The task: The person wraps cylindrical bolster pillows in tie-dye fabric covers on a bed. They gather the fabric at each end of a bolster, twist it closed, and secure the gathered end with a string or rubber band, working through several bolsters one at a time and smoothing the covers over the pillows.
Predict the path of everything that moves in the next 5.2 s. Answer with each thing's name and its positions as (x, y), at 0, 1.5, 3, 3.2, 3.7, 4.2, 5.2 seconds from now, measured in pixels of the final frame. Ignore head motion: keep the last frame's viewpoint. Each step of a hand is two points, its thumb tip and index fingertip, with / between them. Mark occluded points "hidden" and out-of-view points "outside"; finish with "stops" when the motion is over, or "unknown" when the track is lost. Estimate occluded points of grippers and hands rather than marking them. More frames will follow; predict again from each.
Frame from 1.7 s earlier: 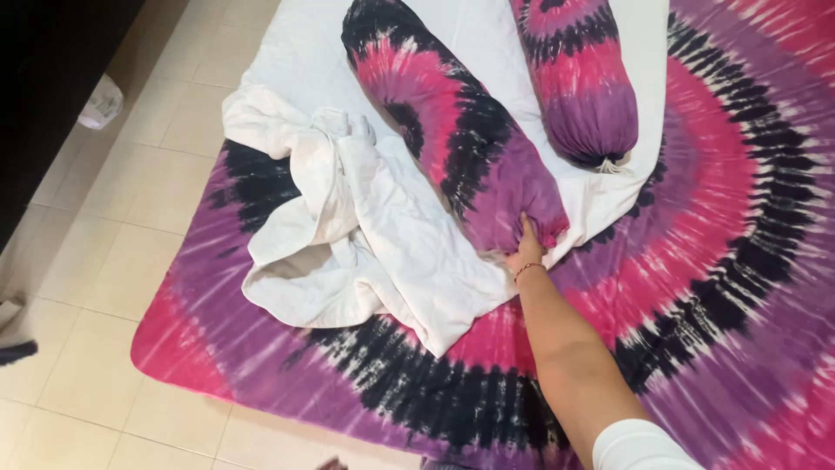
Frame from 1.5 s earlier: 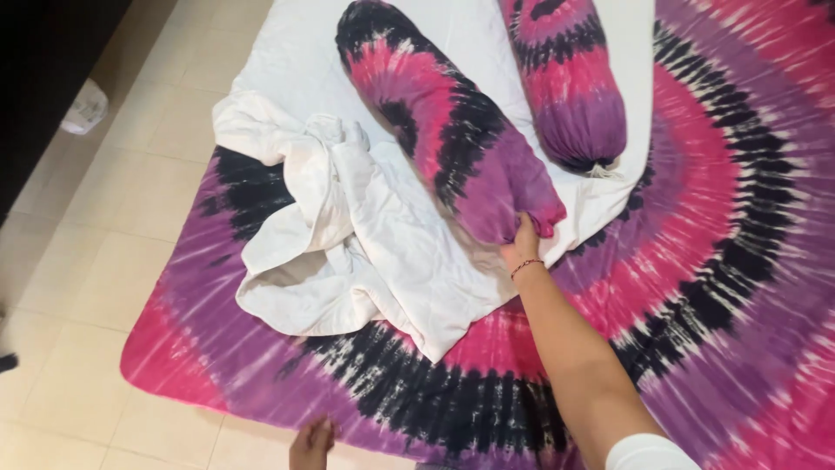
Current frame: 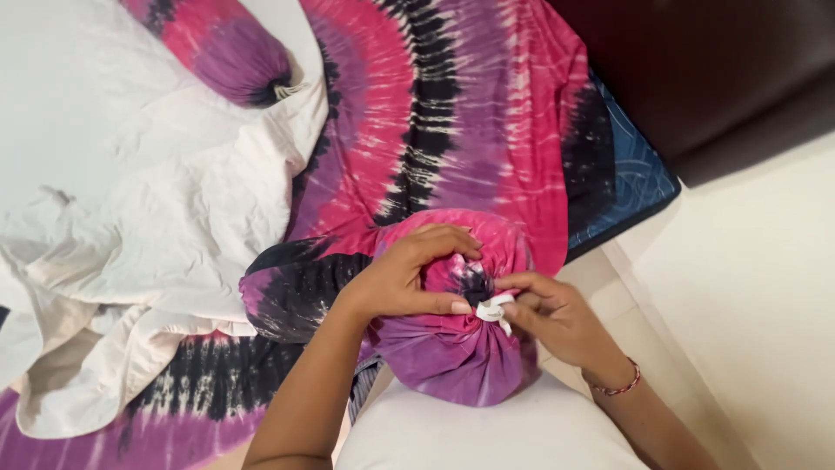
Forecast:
left hand: (466, 312)/(474, 260) (485, 298)/(489, 276) (487, 294)/(477, 268) (489, 295)/(490, 262) (503, 286)/(497, 276) (504, 286)/(497, 275) (499, 293)/(497, 274)
right hand: (508, 313)/(497, 285) (525, 300)/(524, 279) (504, 275)/(511, 277) (523, 249)/(520, 259) (530, 243)/(527, 246) (518, 286)/(512, 262) (528, 284)/(533, 261)

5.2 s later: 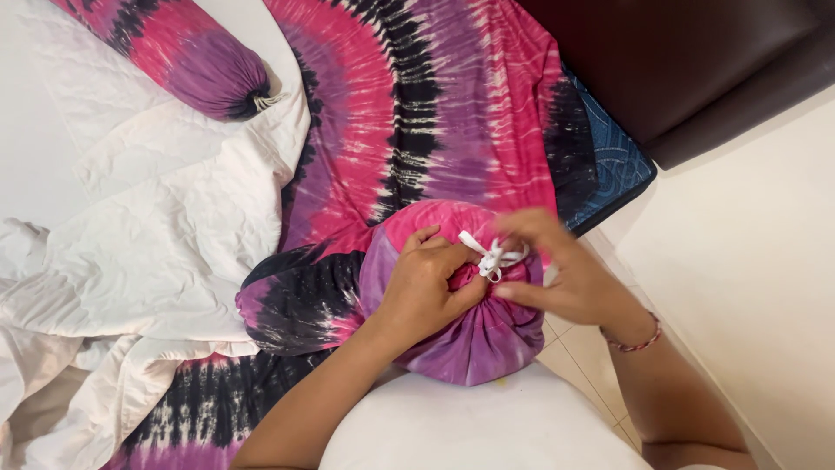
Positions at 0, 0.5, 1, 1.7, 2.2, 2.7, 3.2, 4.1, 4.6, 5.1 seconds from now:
tie-dye bolster cover with drawstrings: (391, 294) (395, 292) (393, 290) (391, 290) (389, 289) (391, 292) (394, 293) (398, 294) (399, 287) (449, 256)
left hand: (483, 282)/(479, 264) (486, 283)/(478, 267) (473, 280)/(473, 268) (477, 281)/(473, 271) (476, 279)/(474, 268) (483, 281)/(480, 272) (477, 286)/(482, 273) (467, 272)/(459, 262) (470, 310)/(485, 257) (426, 308)/(469, 276)
right hand: (510, 269)/(511, 247) (592, 188)/(600, 177) (557, 231)/(562, 228) (500, 288)/(489, 266) (497, 257)/(497, 254) (498, 274)/(496, 261) (497, 259)/(498, 252) (698, 176)/(689, 191) (483, 310)/(484, 255) (554, 201)/(560, 182)

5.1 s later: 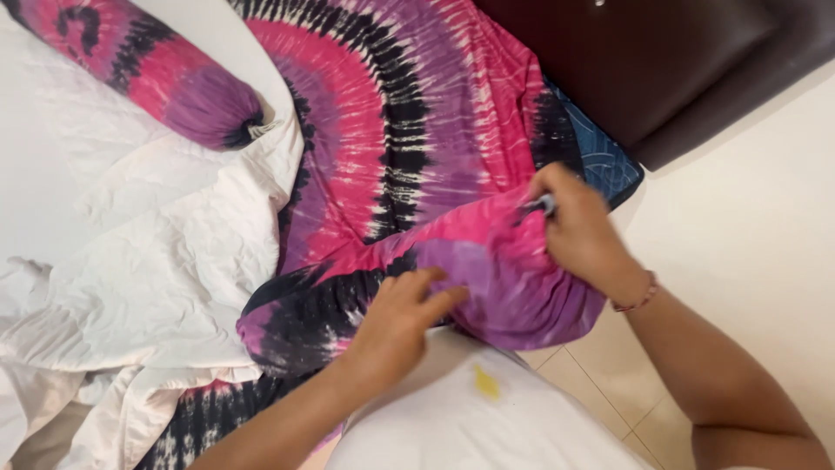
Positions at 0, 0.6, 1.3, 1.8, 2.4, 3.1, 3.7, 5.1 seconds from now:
tie-dye bolster cover with drawstrings: (437, 270) (422, 266) (414, 275) (416, 265) (395, 263) (391, 309) (389, 318) (303, 312)
black and gold patterned bolster pillow: hidden hidden hidden hidden (474, 259) (461, 279) (459, 286) (435, 291)
left hand: (420, 323)/(458, 288) (495, 313)/(485, 309) (406, 426)/(425, 409) (382, 356)/(354, 349) (380, 337)/(371, 240) (426, 243)/(369, 162) (427, 262)/(398, 268) (375, 260)/(370, 253)
right hand: (534, 208)/(537, 190) (504, 162)/(496, 156) (526, 176)/(503, 143) (567, 279)/(584, 263) (535, 267)/(519, 201) (501, 213)/(483, 208) (502, 263)/(494, 254) (460, 231)/(446, 240)

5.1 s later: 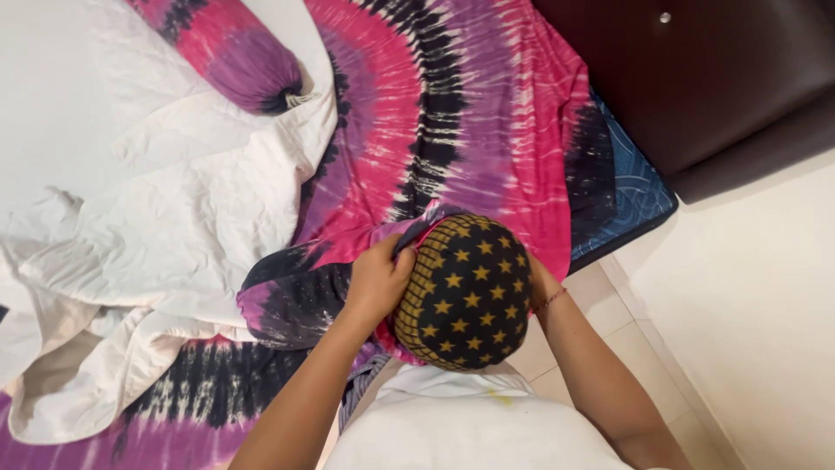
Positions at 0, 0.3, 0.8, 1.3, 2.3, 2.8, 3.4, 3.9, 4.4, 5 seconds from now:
tie-dye bolster cover with drawstrings: (326, 287) (326, 295) (396, 221) (462, 198) (471, 226) (471, 232) (456, 218) (445, 198) (472, 270) (469, 263)
black and gold patterned bolster pillow: (459, 290) (456, 291) (581, 279) (379, 319) (374, 331) (385, 356) (345, 347) (350, 326) (320, 372) (338, 376)
left hand: (408, 248)/(403, 240) (387, 272)/(391, 278) (493, 205)/(488, 200) (335, 297)/(359, 292) (342, 360)/(318, 332) (360, 414)/(346, 383) (304, 386)/(298, 380) (281, 377)/(286, 372) (250, 417)/(221, 396) (349, 395)/(343, 375)
right hand: (493, 234)/(476, 241) (491, 267)/(475, 264) (529, 226)/(516, 194) (422, 270)/(418, 231) (455, 314)/(458, 272) (390, 308)/(395, 291) (404, 258)/(408, 254) (452, 269)/(456, 264) (469, 370)/(470, 367) (395, 316)/(382, 301)

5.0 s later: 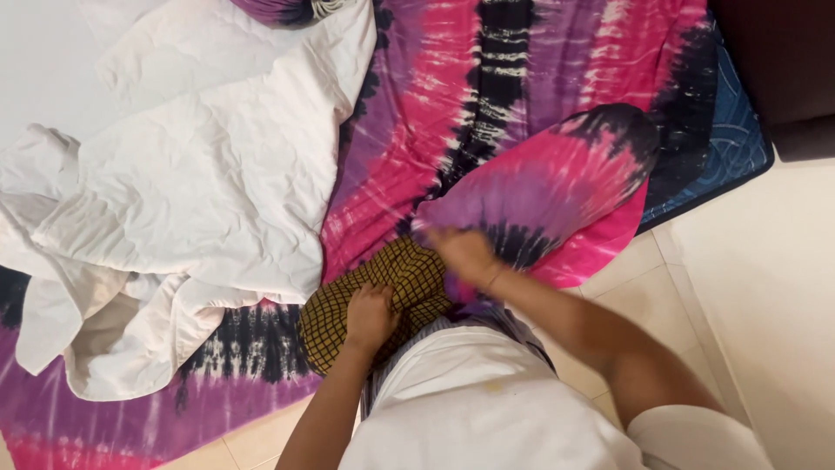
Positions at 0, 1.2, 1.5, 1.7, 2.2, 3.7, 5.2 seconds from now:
tie-dye bolster cover with drawstrings: (541, 189) (496, 122) (513, 112) (531, 167) (494, 151) (466, 286) (465, 289)
black and gold patterned bolster pillow: (385, 294) (339, 222) (362, 219) (386, 259) (374, 273) (332, 310) (330, 314)
left hand: (396, 314)/(390, 293) (356, 267)/(328, 230) (327, 273)/(320, 258) (340, 320)/(334, 300) (353, 340)/(339, 317) (535, 278)/(549, 228) (536, 267)/(535, 243)
right hand: (447, 239)/(434, 222) (413, 220)/(438, 184) (503, 190)/(518, 178) (550, 224)/(553, 211) (519, 176)/(527, 157) (573, 229)/(571, 229) (540, 262)/(552, 251)

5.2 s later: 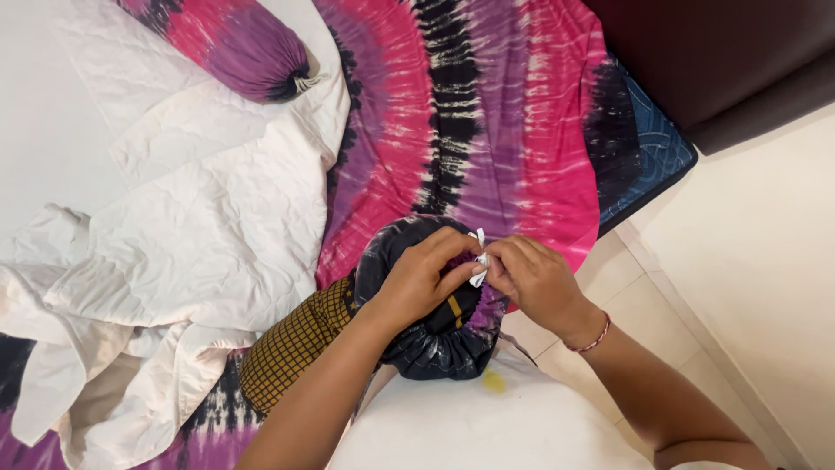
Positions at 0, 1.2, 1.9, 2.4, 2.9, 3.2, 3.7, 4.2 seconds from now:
left hand: (481, 268)/(476, 249) (467, 270)/(467, 266) (473, 269)/(472, 255) (470, 269)/(468, 255) (469, 270)/(469, 253) (463, 260)/(459, 250) (463, 257)/(459, 225) (463, 258)/(460, 250)
right hand: (487, 268)/(492, 254) (482, 259)/(486, 251) (487, 258)/(486, 254) (485, 255)/(479, 248) (567, 192)/(564, 190) (603, 189)/(597, 188) (475, 263)/(473, 249) (533, 228)/(532, 218)

